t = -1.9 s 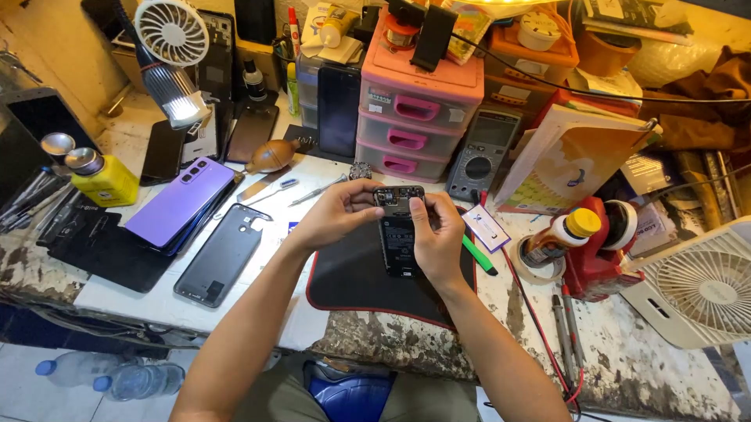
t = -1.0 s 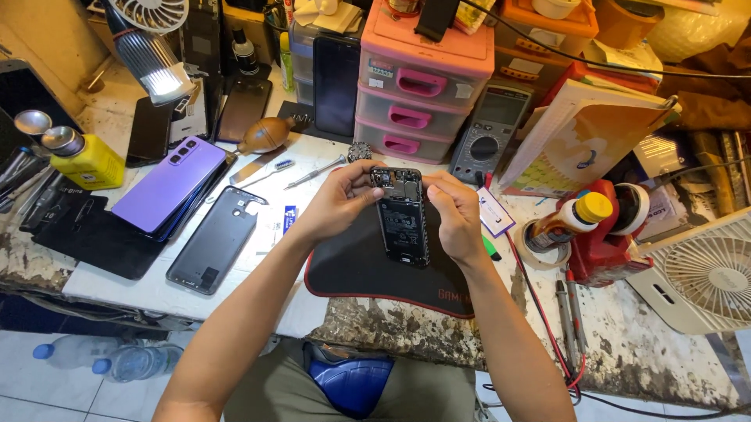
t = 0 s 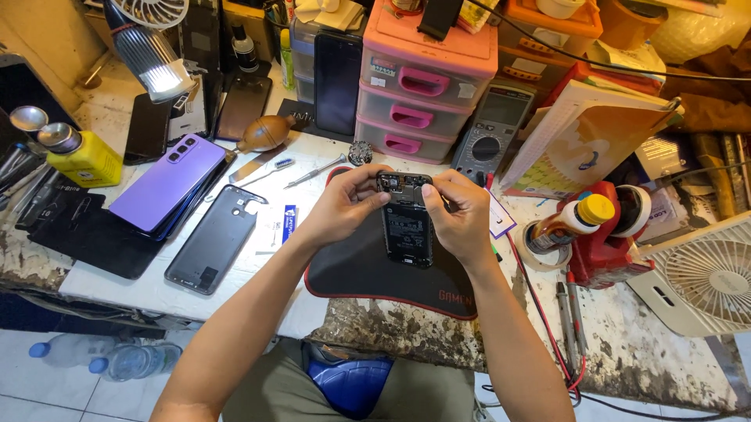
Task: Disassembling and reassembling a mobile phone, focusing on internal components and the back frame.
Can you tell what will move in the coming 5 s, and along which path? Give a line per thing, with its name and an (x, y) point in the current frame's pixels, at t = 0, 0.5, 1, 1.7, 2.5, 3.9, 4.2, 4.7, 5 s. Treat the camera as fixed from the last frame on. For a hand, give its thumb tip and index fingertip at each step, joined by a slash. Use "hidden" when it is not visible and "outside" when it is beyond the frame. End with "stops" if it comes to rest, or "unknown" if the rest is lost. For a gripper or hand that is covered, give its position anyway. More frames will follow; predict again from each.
black phone with back removed: (406, 219) (405, 219) (402, 219) (402, 217) (406, 213) (403, 212) (403, 214) (398, 208) (391, 207)
left hand: (390, 195)/(398, 171) (391, 191)/(398, 179) (389, 187)/(394, 163) (387, 193)/(393, 167) (392, 192)/(395, 162) (388, 190)/(390, 157) (391, 190)/(389, 158) (381, 184)/(380, 156) (383, 185)/(373, 155)
right hand: (425, 186)/(416, 194) (418, 187)/(411, 194) (412, 188)/(414, 203) (414, 185)/(412, 194) (413, 181)/(412, 186) (412, 181)/(407, 174) (413, 180)/(405, 178) (407, 185)/(399, 179) (393, 200)/(394, 177)

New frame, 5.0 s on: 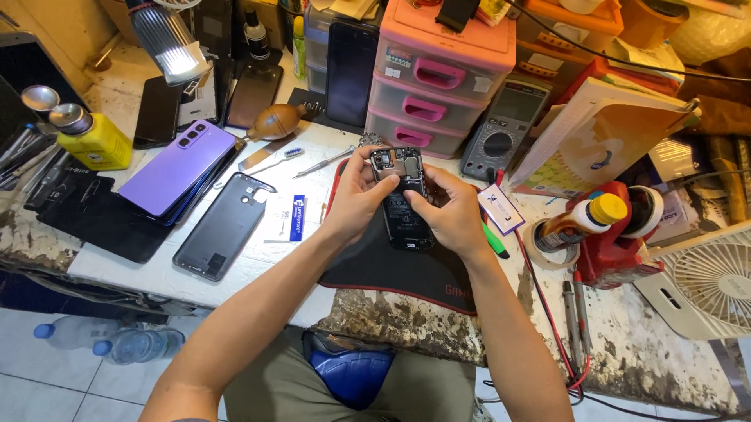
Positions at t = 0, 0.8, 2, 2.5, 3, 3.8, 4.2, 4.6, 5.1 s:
black phone with back removed: (402, 199) (401, 197) (409, 196) (407, 195) (407, 197) (397, 195) (394, 196) (413, 187) (407, 186)
left hand: (395, 177)/(386, 146) (403, 180)/(384, 151) (404, 185)/(396, 147) (401, 184)/(393, 148) (402, 186)/(396, 149) (395, 184)/(386, 141) (396, 182)/(385, 145) (382, 169)/(392, 147) (395, 186)/(407, 152)
right hand: (405, 192)/(406, 169) (405, 193)/(405, 171) (412, 174)/(412, 173) (412, 174)/(410, 168) (412, 178)/(412, 175) (396, 201)/(400, 171) (396, 203)/(399, 171) (424, 176)/(434, 154) (417, 177)/(433, 163)

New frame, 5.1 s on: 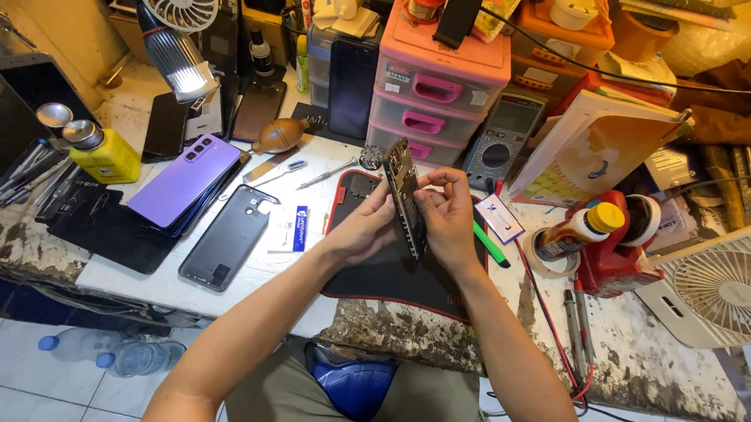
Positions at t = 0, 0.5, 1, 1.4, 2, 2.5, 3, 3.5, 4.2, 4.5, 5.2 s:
left hand: (395, 199)/(406, 166) (393, 187)/(410, 166) (409, 205)/(397, 155) (411, 203)/(392, 149) (413, 207)/(391, 149) (415, 211)/(391, 149) (416, 211)/(390, 150) (416, 211)/(391, 149) (416, 211)/(390, 148) (416, 211)/(390, 146) (418, 216)/(366, 154)
right hand: (416, 191)/(431, 177) (415, 193)/(395, 179) (419, 194)/(417, 186) (416, 195)/(416, 189) (417, 194)/(417, 190) (419, 194)/(418, 189) (420, 194)/(419, 189) (419, 194)/(418, 190) (419, 194)/(418, 188) (418, 194)/(418, 189) (429, 189)/(427, 179)

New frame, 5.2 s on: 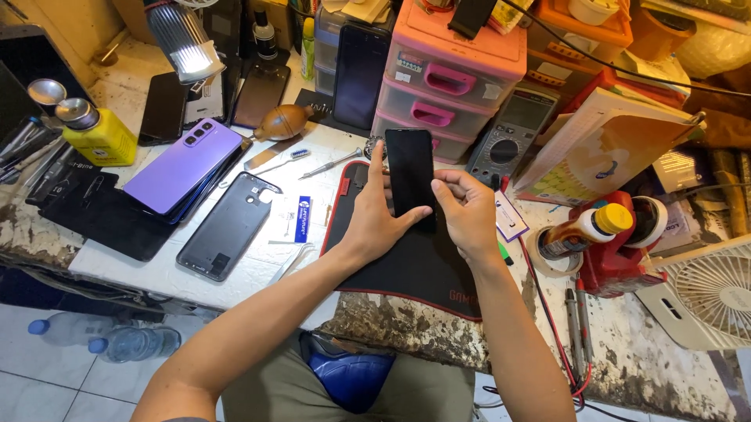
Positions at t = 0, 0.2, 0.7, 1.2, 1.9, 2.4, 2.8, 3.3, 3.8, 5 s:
black phone with back removed: (412, 178) (420, 178) (422, 180) (411, 179) (410, 218) (412, 215) (507, 217) (444, 251) (423, 250) (431, 252)
small blue and white parts packet: (291, 219) (291, 219) (291, 219) (291, 219) (291, 219) (291, 219) (291, 219) (291, 219) (291, 219) (356, 218)
left hand: (425, 208)/(374, 143) (427, 212)/(380, 152) (426, 212)/(388, 154) (386, 171)/(432, 173) (408, 185)/(407, 207) (403, 185)/(405, 203) (360, 153)/(396, 158) (328, 133)/(340, 129) (337, 131)/(349, 135) (325, 215)/(305, 175)
right hand: (437, 181)/(435, 171) (450, 176)/(447, 167) (448, 176)/(446, 165) (463, 174)/(471, 152) (430, 188)/(422, 196) (435, 187)/(427, 194) (494, 177)/(482, 156) (424, 223)/(406, 211) (400, 268)/(402, 215) (354, 201)/(352, 192)

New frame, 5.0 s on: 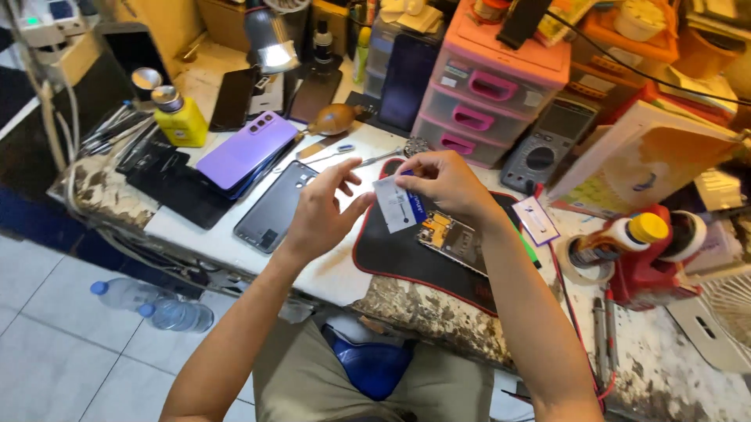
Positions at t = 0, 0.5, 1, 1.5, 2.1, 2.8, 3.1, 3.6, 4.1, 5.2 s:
small blue and white parts packet: (399, 202) (412, 194) (421, 192) (420, 194) (405, 182) (414, 184) (420, 187) (413, 197) (400, 180) (432, 190)
left hand: (373, 195)/(358, 159) (419, 187)/(419, 173) (431, 179)/(435, 183) (432, 177)/(437, 181) (407, 157)/(413, 162) (416, 172)/(422, 179) (424, 170)/(431, 175) (424, 186)/(426, 184) (407, 158)/(410, 165) (433, 175)/(437, 168)
right hand: (398, 186)/(397, 179) (433, 188)/(432, 191) (434, 189)/(435, 178) (436, 176)/(435, 184) (426, 186)/(427, 191) (430, 186)/(429, 176) (436, 184)/(434, 186) (426, 189)/(426, 188) (428, 186)/(430, 191) (438, 194)/(433, 199)

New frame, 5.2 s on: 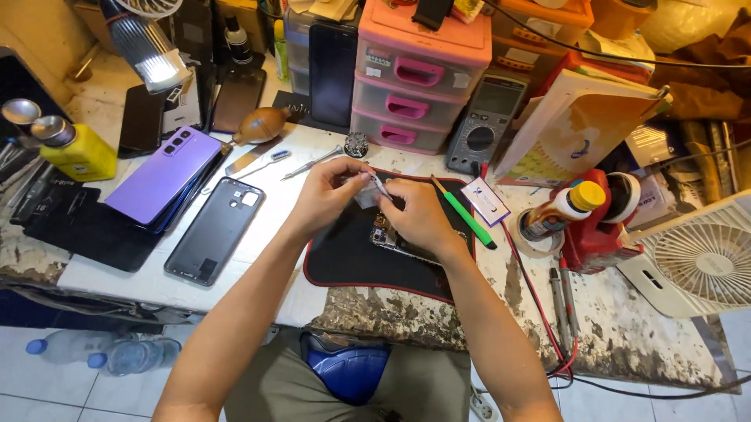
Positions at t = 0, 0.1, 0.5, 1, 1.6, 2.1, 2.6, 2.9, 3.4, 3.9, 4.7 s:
small blue and white parts packet: (372, 191) (370, 188) (375, 182) (373, 189) (365, 183) (371, 178) (377, 173) (372, 183) (373, 174) (356, 166) (388, 161)
left hand: (369, 176)/(372, 168) (367, 176)/(370, 167) (375, 204)/(371, 151) (369, 195)/(371, 166) (375, 191)/(362, 160) (377, 186)/(361, 195) (368, 181)/(367, 186) (362, 186)/(358, 195) (367, 186)/(348, 126) (377, 192)/(370, 148) (394, 183)/(388, 142)
right hand: (380, 194)/(376, 200) (380, 191)/(377, 200) (378, 187)/(384, 198) (364, 193)/(377, 187) (384, 187)/(381, 186) (380, 187)/(386, 193) (375, 188)/(381, 199) (375, 186)/(378, 198) (384, 184)/(374, 185) (372, 187)/(370, 185) (434, 163)/(424, 160)

